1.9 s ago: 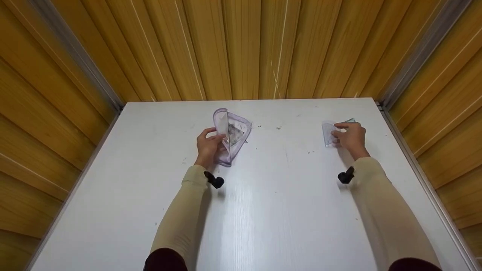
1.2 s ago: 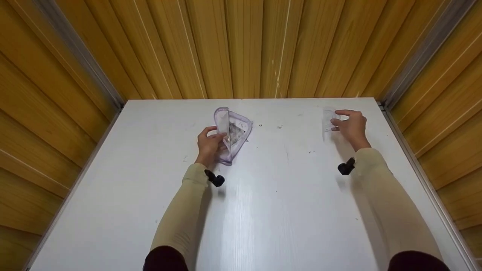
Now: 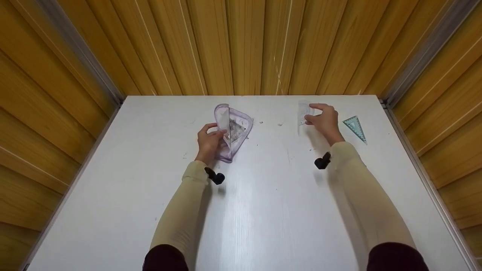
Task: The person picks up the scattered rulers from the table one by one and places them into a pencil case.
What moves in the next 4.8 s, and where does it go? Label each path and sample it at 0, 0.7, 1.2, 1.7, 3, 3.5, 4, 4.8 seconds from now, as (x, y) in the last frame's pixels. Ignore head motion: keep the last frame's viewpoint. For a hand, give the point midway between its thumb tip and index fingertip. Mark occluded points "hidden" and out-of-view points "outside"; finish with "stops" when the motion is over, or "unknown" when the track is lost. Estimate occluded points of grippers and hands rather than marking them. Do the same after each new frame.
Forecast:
clear pale blue ruler: (304, 116) (288, 116) (277, 117) (266, 119) (244, 123) (238, 125) (235, 127) (234, 129)
right hand: (312, 113) (295, 114) (283, 115) (273, 117) (251, 121) (245, 124) (242, 126) (240, 129)

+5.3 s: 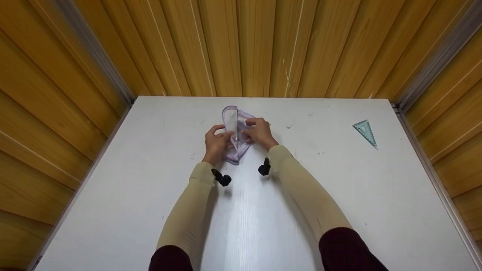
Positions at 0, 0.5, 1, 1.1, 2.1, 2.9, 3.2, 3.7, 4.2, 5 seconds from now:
right hand: (247, 129) (248, 127) (250, 125) (250, 125) (251, 123) (257, 112) (267, 109) (292, 106) (315, 105) (342, 108)

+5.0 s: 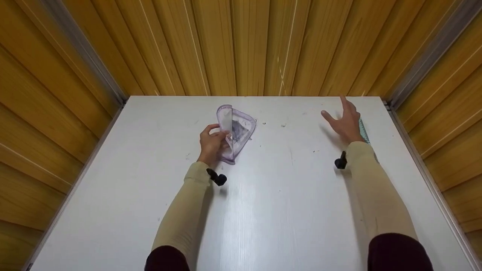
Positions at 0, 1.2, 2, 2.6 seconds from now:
right hand: (336, 106) (363, 121) (363, 126) (361, 129)

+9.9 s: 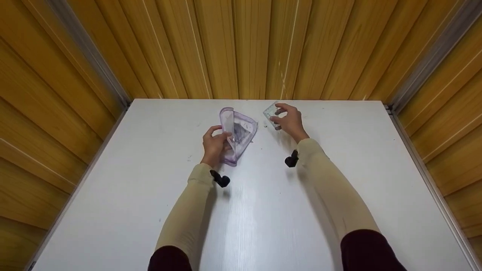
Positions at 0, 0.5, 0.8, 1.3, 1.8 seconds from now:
teal triangle ruler: (273, 115) (263, 117) (257, 119) (251, 119) (243, 123)
right hand: (276, 114) (266, 116) (260, 117) (254, 119) (248, 122)

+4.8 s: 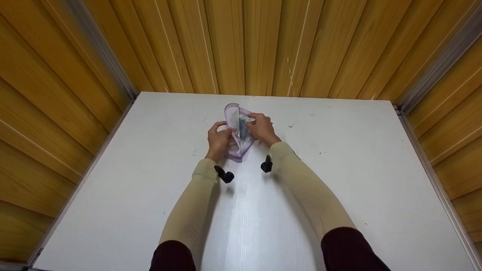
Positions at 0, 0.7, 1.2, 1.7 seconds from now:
right hand: (250, 121) (253, 120) (257, 115) (263, 115)

